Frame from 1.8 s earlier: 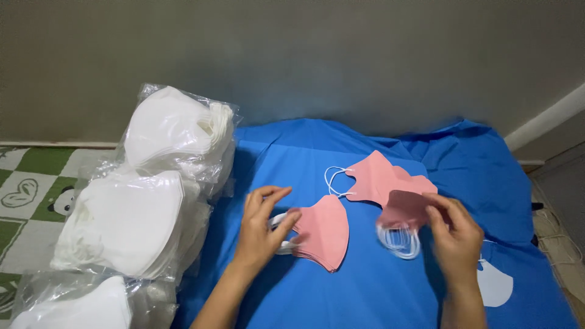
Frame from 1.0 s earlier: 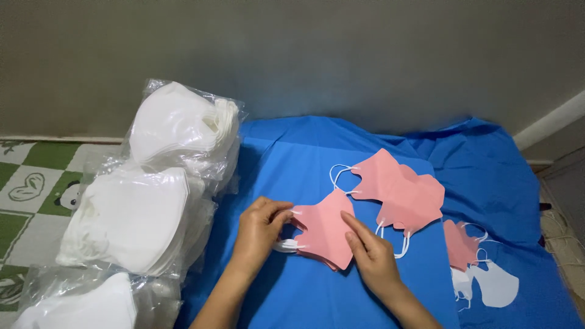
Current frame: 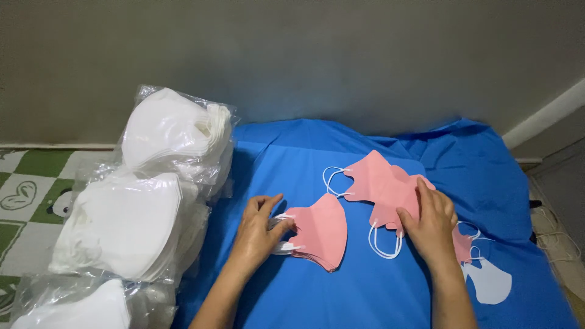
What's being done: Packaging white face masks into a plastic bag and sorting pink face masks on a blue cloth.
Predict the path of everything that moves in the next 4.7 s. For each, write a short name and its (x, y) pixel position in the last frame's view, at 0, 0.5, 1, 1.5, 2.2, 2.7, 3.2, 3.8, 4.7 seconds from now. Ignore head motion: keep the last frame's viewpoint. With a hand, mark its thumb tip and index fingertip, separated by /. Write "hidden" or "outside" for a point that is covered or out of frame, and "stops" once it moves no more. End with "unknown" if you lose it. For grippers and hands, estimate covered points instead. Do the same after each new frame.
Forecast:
pink face mask: (399, 199) (392, 207) (353, 226) (311, 229) (319, 224) (319, 224) (319, 224) (319, 224) hidden
pink face mask: (371, 177) (371, 177) (371, 177) (371, 177) (371, 177) (373, 181) (358, 213) (324, 240) (316, 225)
left hand: (292, 226)/(282, 198) (301, 225)/(289, 193) (328, 259)/(328, 216) (286, 217)/(290, 210) (290, 231)/(289, 203) (301, 228)/(301, 204) (342, 270)/(323, 209) (299, 236)/(299, 235) (278, 228)/(283, 200)
right hand: (398, 209)/(419, 180) (410, 207)/(412, 201) (391, 231)/(405, 196) (339, 238)/(339, 214) (394, 201)/(401, 185) (387, 203)/(390, 182) (388, 253)/(386, 219) (355, 231)/(351, 218) (317, 234)/(326, 204)

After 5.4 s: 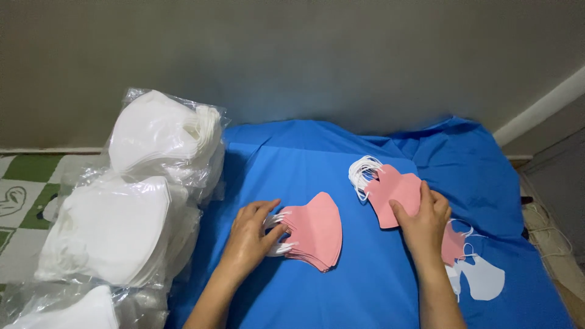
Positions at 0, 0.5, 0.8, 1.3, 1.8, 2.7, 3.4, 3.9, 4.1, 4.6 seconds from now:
pink face mask: (396, 196) (394, 197) (352, 235) (310, 239) (299, 234) (297, 228) (297, 228) (297, 228) (297, 228) hidden
pink face mask: hidden hidden (396, 196) (396, 196) (396, 196) (394, 196) (397, 196) (342, 237) (325, 234) (312, 231)
left hand: (284, 228)/(278, 203) (286, 227)/(278, 201) (308, 243)/(293, 192) (280, 222)/(284, 214) (276, 221)/(275, 213) (286, 218)/(275, 201) (286, 221)/(277, 201) (304, 249)/(299, 203) (284, 223)/(288, 213) (276, 224)/(278, 210)
right hand: (392, 204)/(424, 184) (405, 202)/(429, 177) (392, 228)/(390, 216) (354, 230)/(352, 209) (336, 227)/(330, 211) (391, 207)/(427, 186) (397, 207)/(413, 183) (372, 241)/(375, 216) (342, 241)/(345, 210) (326, 236)/(330, 209)

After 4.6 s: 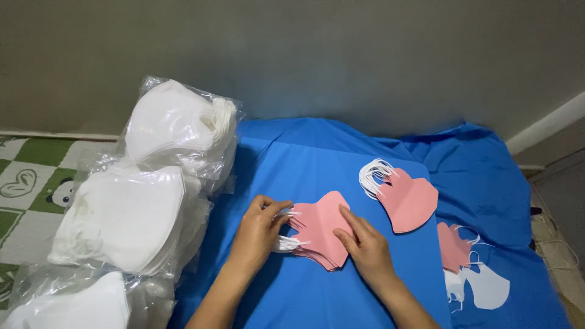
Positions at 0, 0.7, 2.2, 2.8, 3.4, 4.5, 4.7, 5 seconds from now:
pink face mask: (409, 200) (409, 200) (406, 201) (408, 200) (337, 235) (324, 227) stops
left hand: (286, 219)/(289, 205) (297, 221)/(285, 197) (298, 222)/(287, 202) (298, 221)/(292, 199) (300, 227)/(305, 210) (285, 223)/(283, 201) (290, 221)/(281, 196) (291, 220)/(281, 196)
right hand: (335, 234)/(341, 207) (405, 206)/(439, 190) (406, 208)/(431, 194) (414, 209)/(432, 186) (362, 231)/(359, 212) (413, 207)/(435, 190) (405, 206)/(440, 192) (404, 207)/(440, 187)

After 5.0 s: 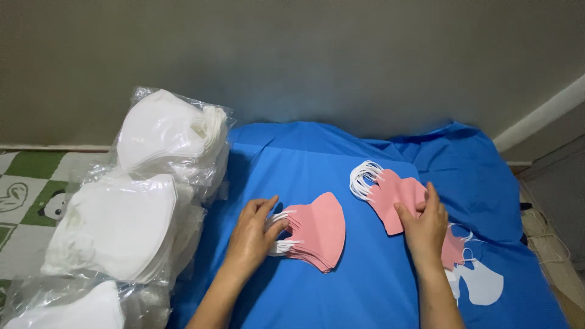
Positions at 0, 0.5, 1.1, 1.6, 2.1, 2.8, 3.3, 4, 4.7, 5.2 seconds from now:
pink face mask: (399, 199) (395, 202) (327, 228) (318, 229) stops
pink face mask: hidden hidden (396, 199) (396, 199) (396, 199) (394, 199) (398, 199) (397, 199) (394, 197) (340, 233)
left hand: (286, 223)/(276, 200) (297, 225)/(289, 196) (288, 221)/(290, 211) (279, 220)/(279, 212) (281, 225)/(278, 212) (287, 222)/(275, 201) (287, 223)/(277, 202) (288, 225)/(278, 203) (305, 234)/(294, 196) (296, 233)/(300, 221)
right hand: (398, 207)/(432, 186) (408, 209)/(415, 197) (353, 230)/(349, 213) (336, 232)/(336, 214) (352, 226)/(354, 208) (393, 213)/(414, 188) (407, 210)/(428, 189) (408, 209)/(424, 190) (416, 212)/(419, 206) (371, 228)/(375, 207)

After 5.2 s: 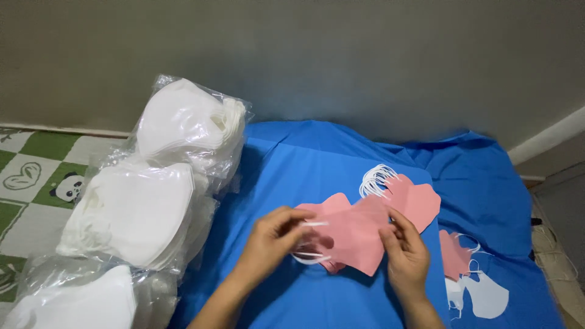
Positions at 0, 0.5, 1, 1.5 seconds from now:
pink face mask: (353, 235) (328, 229) stops
left hand: (309, 231)/(313, 220) (290, 218)/(290, 209) (292, 226)/(289, 206) (300, 222)/(291, 199)
right hand: (382, 233)/(387, 212) (347, 227)/(344, 211) (374, 220)/(377, 205) (403, 216)/(438, 200)

